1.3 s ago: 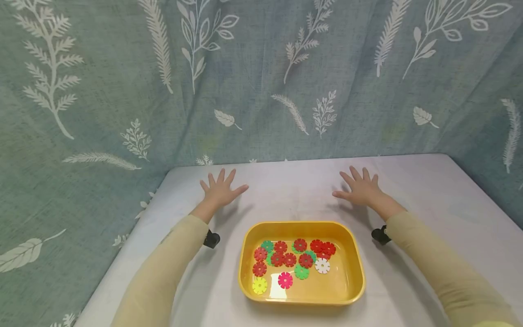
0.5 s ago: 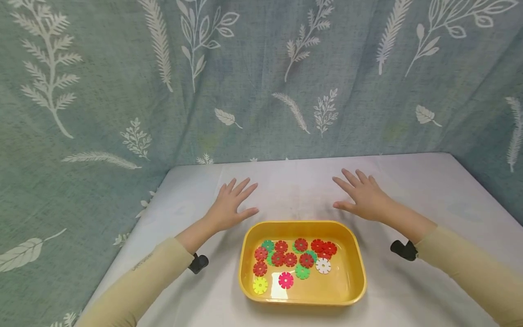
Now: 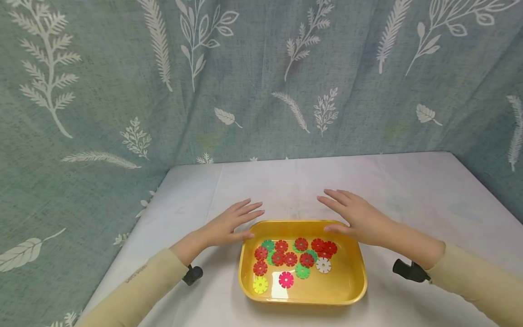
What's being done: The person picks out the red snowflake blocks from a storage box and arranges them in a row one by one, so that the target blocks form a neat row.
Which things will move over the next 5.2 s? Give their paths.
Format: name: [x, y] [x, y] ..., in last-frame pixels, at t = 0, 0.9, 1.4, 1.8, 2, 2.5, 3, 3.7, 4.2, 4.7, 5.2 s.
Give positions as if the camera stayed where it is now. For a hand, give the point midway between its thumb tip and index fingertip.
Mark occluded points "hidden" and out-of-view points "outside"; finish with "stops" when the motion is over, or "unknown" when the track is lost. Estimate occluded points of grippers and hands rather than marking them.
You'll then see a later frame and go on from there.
left hand: [249, 223] [263, 229] [297, 229] [304, 223] [315, 222] [323, 237] [324, 245] [323, 251] [320, 256] [319, 259] [316, 259]
right hand: [311, 213] [336, 257] [342, 264] stops

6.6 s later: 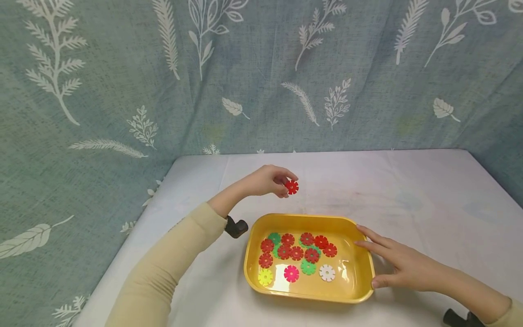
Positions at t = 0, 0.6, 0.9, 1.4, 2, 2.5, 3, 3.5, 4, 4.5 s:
red snowflake block: [292, 186] [264, 173] [257, 175] [251, 183] [248, 186] stops
left hand: [283, 186] [255, 171] [248, 174] [243, 182] [238, 185] [237, 184] [236, 180] [253, 168] [289, 185] [324, 233]

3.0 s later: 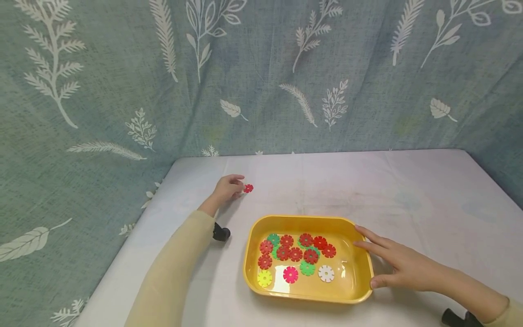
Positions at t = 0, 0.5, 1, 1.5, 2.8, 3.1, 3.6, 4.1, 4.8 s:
red snowflake block: [328, 251] [328, 251] [328, 251] [328, 251] [327, 253] [328, 251] [334, 227] [312, 183] [273, 172]
left hand: [235, 182] [251, 170] [287, 186] [322, 233] [319, 258] [322, 255] [329, 230] [306, 185] [266, 174]

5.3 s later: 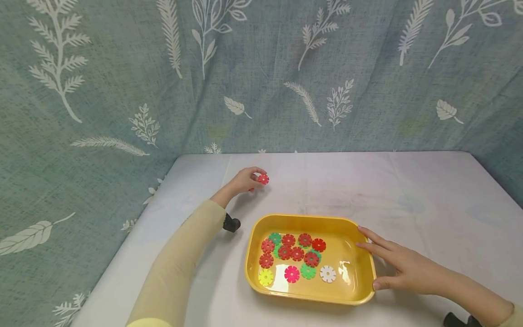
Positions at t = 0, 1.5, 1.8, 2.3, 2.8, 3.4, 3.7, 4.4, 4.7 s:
left hand: [256, 180] [258, 184] [257, 170] [281, 170] [308, 205] [311, 245] [310, 245] [311, 255] [313, 252]

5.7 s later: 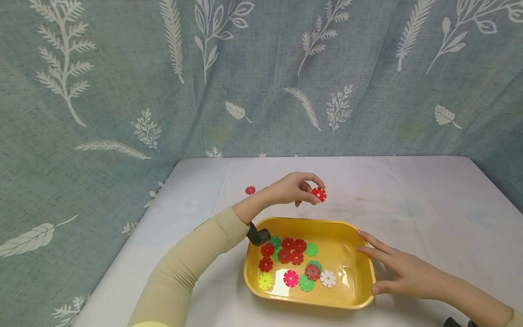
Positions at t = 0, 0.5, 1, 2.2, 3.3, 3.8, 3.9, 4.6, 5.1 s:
red snowflake block: [320, 194] [296, 171] [285, 169] [286, 187] stops
left hand: [312, 196] [289, 171] [279, 170] [277, 186] [276, 188] [263, 173] [263, 173] [276, 200] [293, 225]

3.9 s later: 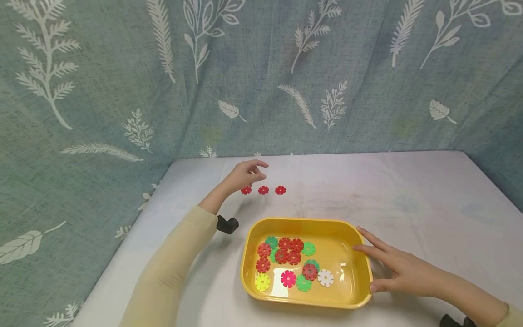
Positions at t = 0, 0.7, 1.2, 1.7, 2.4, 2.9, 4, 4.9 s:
red snowflake block: [310, 272] [310, 272] [310, 272] [310, 272] [310, 272] [311, 272] [314, 274] [320, 269]
left hand: [257, 172] [271, 200] [289, 226] [304, 236] [312, 259] [304, 271] [303, 274] [313, 268]

